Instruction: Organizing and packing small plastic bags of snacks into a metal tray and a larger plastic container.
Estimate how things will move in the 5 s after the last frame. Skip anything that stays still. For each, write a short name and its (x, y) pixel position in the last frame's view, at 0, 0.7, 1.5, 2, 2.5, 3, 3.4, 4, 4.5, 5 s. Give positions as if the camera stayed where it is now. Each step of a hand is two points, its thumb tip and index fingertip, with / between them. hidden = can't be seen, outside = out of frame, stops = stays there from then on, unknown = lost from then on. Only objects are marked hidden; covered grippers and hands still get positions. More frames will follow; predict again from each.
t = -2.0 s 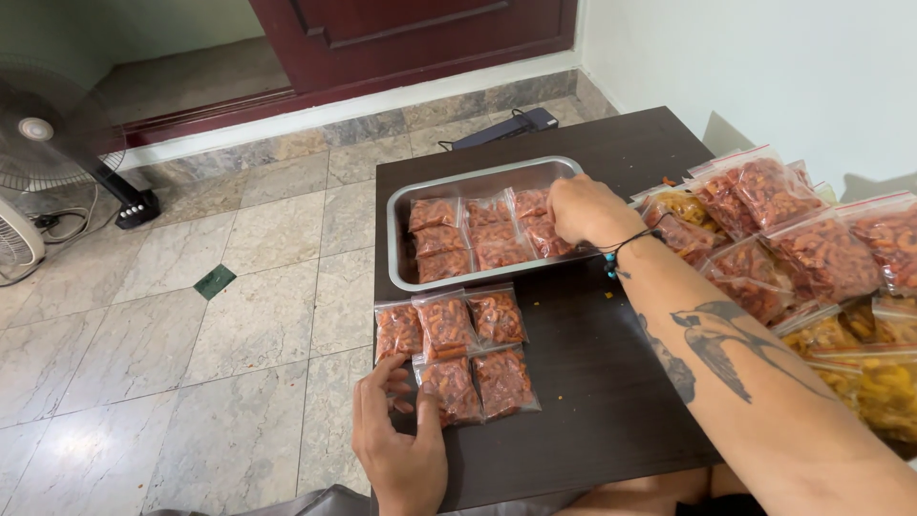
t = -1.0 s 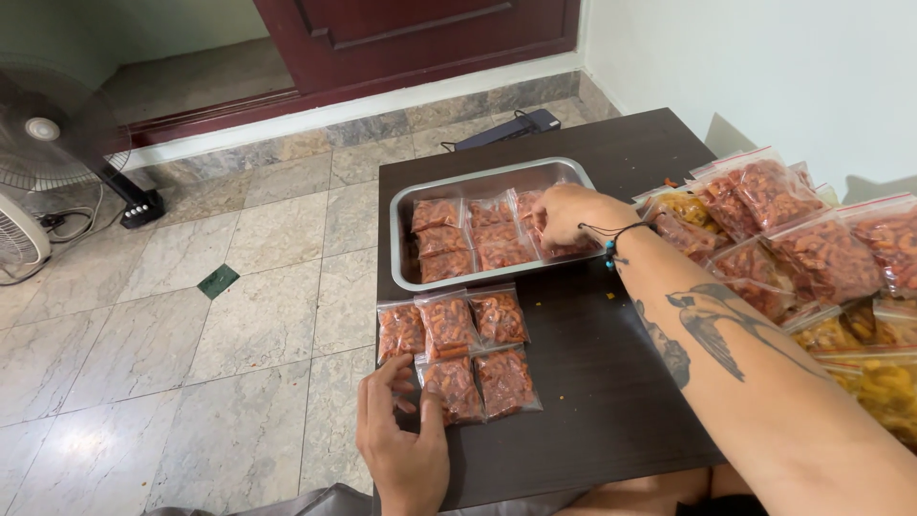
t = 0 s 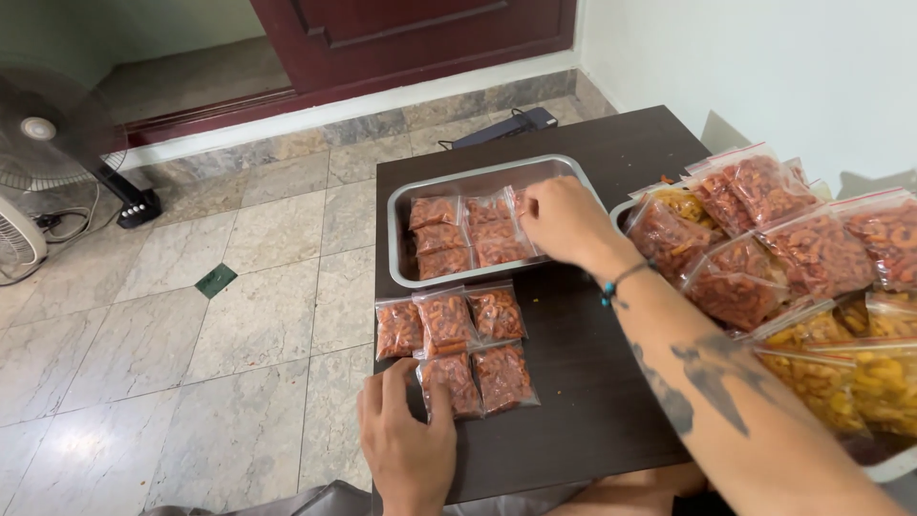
small zip bag of red snacks: (450, 384) (438, 386) (475, 341) (488, 312) (494, 300) (497, 285) (488, 267) (493, 215) (501, 225) (494, 223)
left hand: (436, 377)/(416, 364) (437, 378)/(416, 356) (457, 364)/(430, 346) (555, 419)/(527, 464) (496, 434)/(495, 431) (477, 386)/(475, 358) (498, 273)/(500, 260) (484, 208)/(492, 209) (505, 228)/(510, 229) (470, 282)/(460, 283)
right hand: (536, 212)/(538, 236) (496, 273)/(493, 276) (479, 321)/(468, 327) (495, 284)/(482, 283) (503, 270)/(487, 265) (516, 260)/(496, 254) (507, 259)/(489, 261) (490, 289)/(490, 289) (490, 283)/(488, 278) (492, 275)/(492, 275)

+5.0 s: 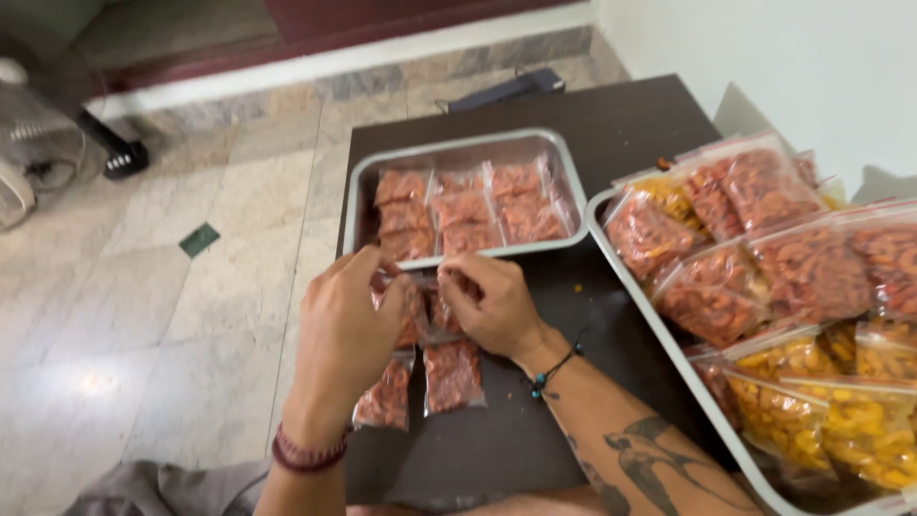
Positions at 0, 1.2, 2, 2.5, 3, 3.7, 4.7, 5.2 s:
small zip bag of red snacks: (385, 391) (377, 381) (336, 389) (475, 175) (533, 181) (528, 185) (539, 189) (527, 195)
left hand: (408, 286)/(399, 284) (380, 408)/(361, 337) (327, 402)/(305, 344) (480, 184)/(484, 138) (517, 176)/(547, 177) (497, 170)/(509, 170) (544, 195)/(548, 192) (442, 241)/(450, 237)
right hand: (437, 277)/(437, 276) (439, 279)/(437, 281) (441, 278)/(437, 283) (445, 295)/(443, 302) (453, 295)/(462, 298) (451, 283)/(448, 281) (452, 289)/(455, 290) (455, 275)/(455, 289)

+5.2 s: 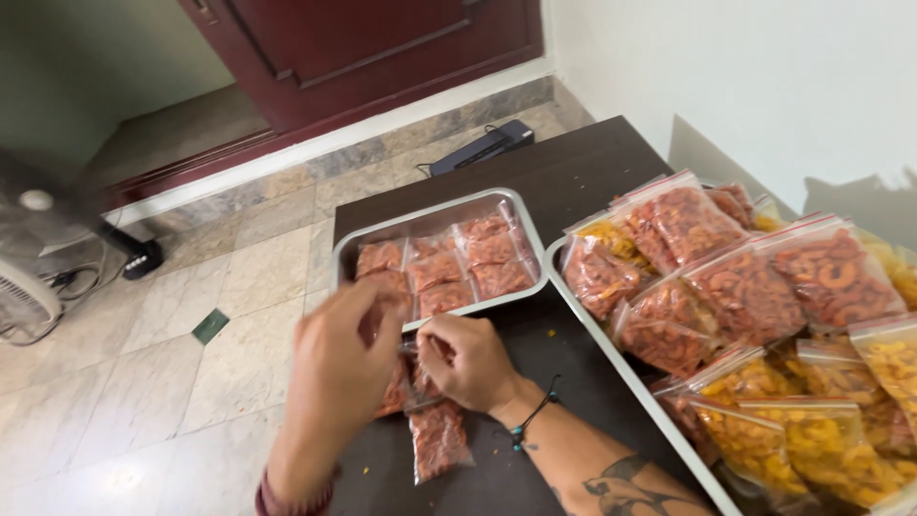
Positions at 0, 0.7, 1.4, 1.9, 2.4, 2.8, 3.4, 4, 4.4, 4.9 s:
small zip bag of red snacks: (438, 439) (449, 441) (355, 350) (427, 231) (435, 234) (438, 233) (444, 244) (430, 243) stops
left hand: (398, 314)/(407, 308) (437, 463)/(417, 473) (335, 350)/(331, 335) (407, 222)/(424, 216) (413, 225)/(438, 222) (412, 228)/(441, 225) (421, 244)/(452, 226) (383, 236)/(399, 199) (336, 365)/(335, 360) (376, 400)/(371, 410)

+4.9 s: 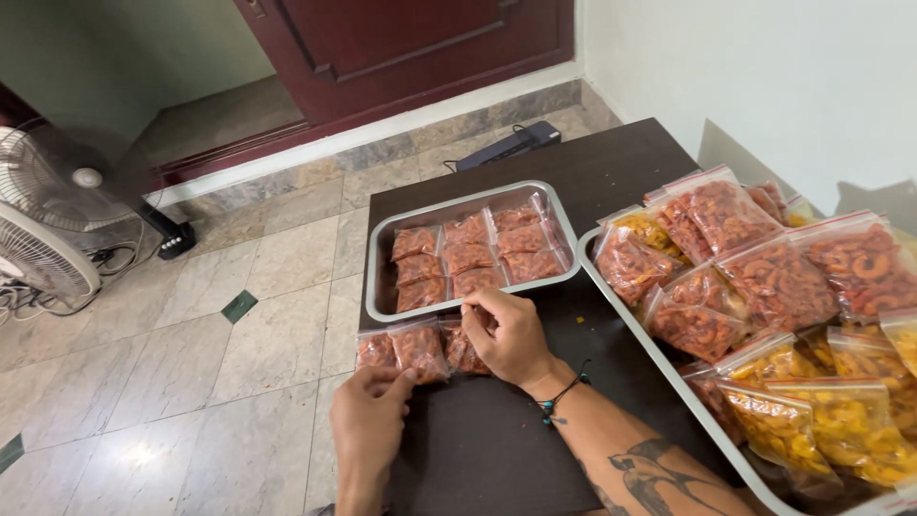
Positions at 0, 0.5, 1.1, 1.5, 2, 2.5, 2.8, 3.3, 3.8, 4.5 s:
small zip bag of red snacks: (420, 353) (373, 343) (517, 206) (523, 214) (532, 217) (509, 217) stops
small zip bag of red snacks: (375, 351) (375, 351) (375, 351) (375, 351) (375, 351) (375, 351) (375, 351) (369, 357) (351, 356) (433, 379)
left hand: (414, 370)/(408, 380) (344, 348)/(337, 353) (485, 207)/(509, 199) (492, 222)/(510, 216) (524, 216)/(537, 196) (409, 243)/(409, 218) (383, 372)/(390, 357) (365, 366)/(361, 383) (342, 365)/(332, 368) (423, 379)/(417, 349)
right hand: (464, 308)/(462, 316) (467, 304)/(465, 318) (490, 289)/(486, 294) (489, 287)/(489, 298) (494, 285)/(493, 294) (484, 292)/(480, 291) (475, 294)/(474, 302) (474, 295)/(474, 304) (471, 299)/(471, 309) (442, 383)/(434, 365)

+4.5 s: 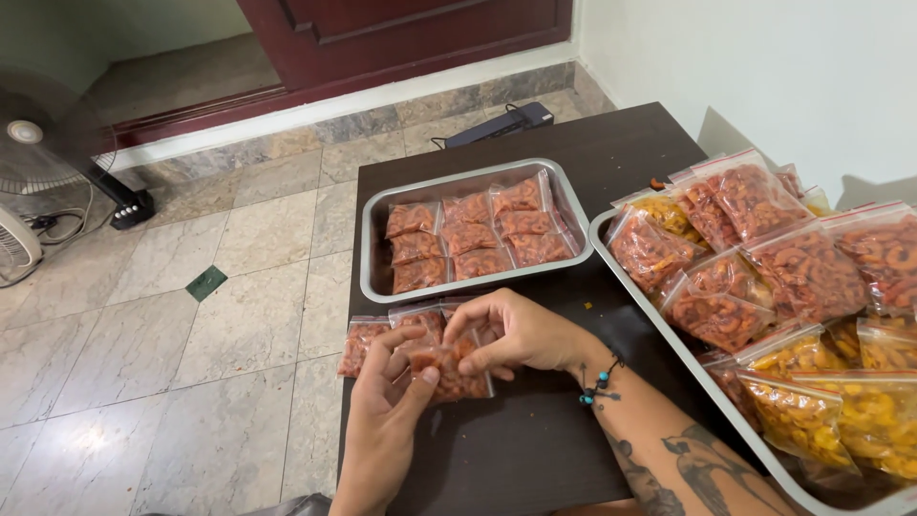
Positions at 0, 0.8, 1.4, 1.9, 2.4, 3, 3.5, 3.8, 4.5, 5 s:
small zip bag of red snacks: (450, 370) (448, 356) (435, 350) (441, 358) (428, 363) (441, 357) (440, 360) (442, 359) (459, 364) (457, 369)
left hand: (434, 369)/(426, 337) (430, 369)/(417, 354) (434, 370)/(417, 345) (441, 373)/(422, 349) (419, 375)/(417, 350) (434, 375)/(424, 336) (436, 371)/(426, 337) (440, 376)/(426, 336) (447, 381)/(429, 338) (445, 378)/(426, 357)
right hand: (457, 374)/(445, 354) (461, 363)/(458, 358) (460, 363)/(472, 370) (463, 368)/(478, 375) (456, 373)/(465, 380) (465, 368)/(466, 374) (463, 369)/(474, 377) (465, 362)/(473, 373) (460, 370)/(487, 363) (463, 375)/(482, 368)

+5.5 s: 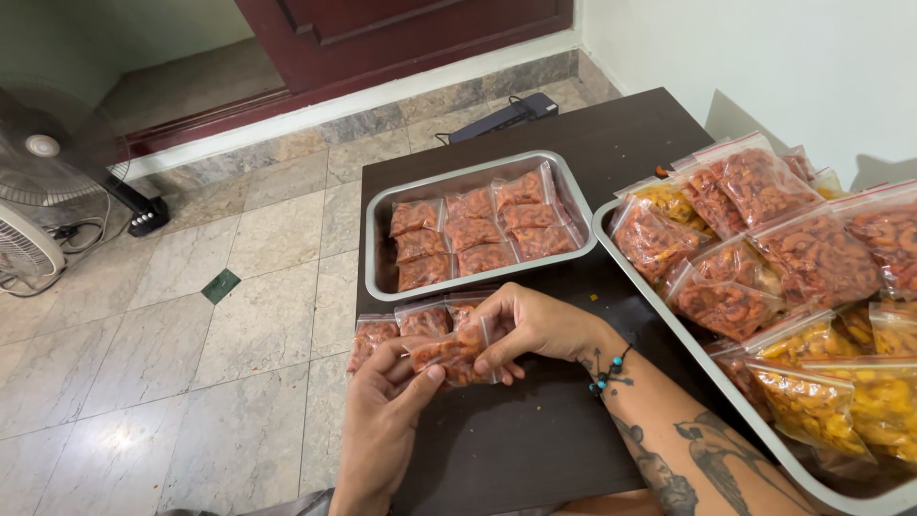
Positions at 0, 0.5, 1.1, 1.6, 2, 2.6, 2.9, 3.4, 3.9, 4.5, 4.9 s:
small zip bag of red snacks: (451, 357) (449, 353) (392, 335) (418, 257) (414, 266) (431, 268) (432, 266) (420, 272) stops
small zip bag of red snacks: (372, 338) (372, 338) (372, 338) (372, 338) (372, 338) (372, 338) (372, 338) (372, 338) (372, 338) (368, 344) (429, 352)
left hand: (440, 367)/(437, 344) (430, 360)/(433, 343) (371, 353)/(373, 334) (405, 251)/(400, 236) (410, 273)/(403, 255) (430, 258)/(448, 254) (435, 271)/(449, 267) (366, 340)/(355, 332) (363, 359)/(346, 355) (346, 362)/(347, 361) (409, 370)/(397, 344)
right hand: (473, 373)/(475, 369) (475, 358)/(481, 362) (499, 262)/(493, 261) (522, 255)/(511, 248) (532, 250)/(519, 244) (533, 253)/(520, 247) (535, 254)/(522, 248) (522, 256)/(509, 250) (517, 260)/(506, 252) (513, 265)/(502, 258) (454, 331)/(446, 317)

